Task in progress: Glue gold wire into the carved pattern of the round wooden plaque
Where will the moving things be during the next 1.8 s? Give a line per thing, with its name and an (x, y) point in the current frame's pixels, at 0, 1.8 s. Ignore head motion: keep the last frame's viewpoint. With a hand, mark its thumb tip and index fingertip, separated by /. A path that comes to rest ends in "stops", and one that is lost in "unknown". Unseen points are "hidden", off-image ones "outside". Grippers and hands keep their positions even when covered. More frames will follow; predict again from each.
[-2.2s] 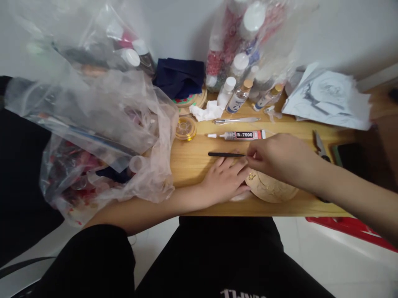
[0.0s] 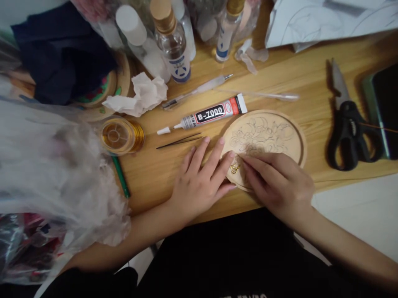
strand of gold wire: (314, 142) (307, 175)
right hand: (248, 167)/(240, 159) (368, 140)/(380, 139)

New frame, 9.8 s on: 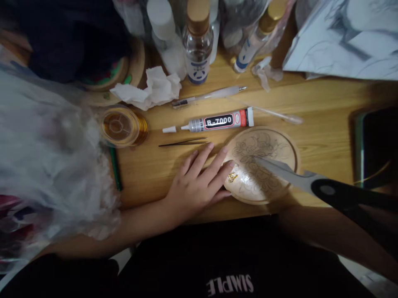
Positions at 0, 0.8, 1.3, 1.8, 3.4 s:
black tweezers: (183, 143) (183, 143) (183, 143) (183, 143) (174, 148)
black-handled scissors: hidden hidden hidden (346, 175) (354, 161)

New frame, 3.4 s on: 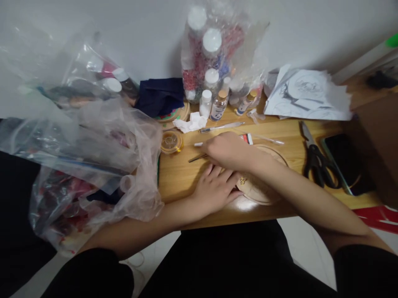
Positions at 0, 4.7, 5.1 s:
black tweezers: (200, 156) hidden (336, 150)

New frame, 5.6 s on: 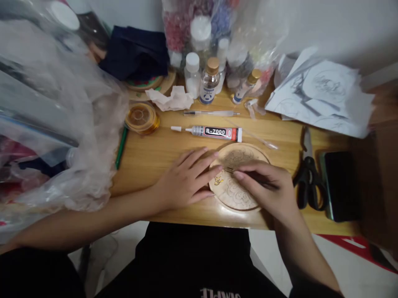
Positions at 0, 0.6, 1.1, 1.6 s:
black tweezers: (241, 172) (240, 192) (236, 197) (237, 196)
right hand: (236, 176)/(236, 175) (230, 189)/(227, 178) (228, 188)/(224, 179) (228, 190)/(228, 181)

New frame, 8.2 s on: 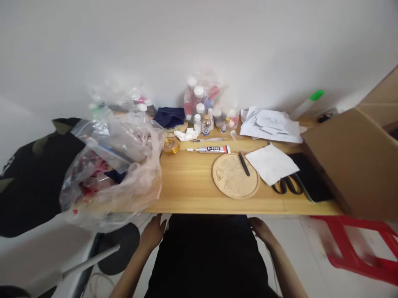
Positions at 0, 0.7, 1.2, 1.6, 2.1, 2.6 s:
flat white tissue sheet: (271, 163) (271, 163) (268, 163) (270, 165) (327, 160) hidden
left hand: (168, 224)/(164, 220) (210, 160)/(214, 159) (222, 162)/(227, 162) (247, 148)/(249, 154) (253, 143)/(250, 138) (316, 218)/(322, 225)
right hand: (243, 218)/(244, 219) (293, 162)/(293, 156) (286, 161)/(287, 157) (278, 152)/(277, 147) (351, 170)/(349, 171) unknown

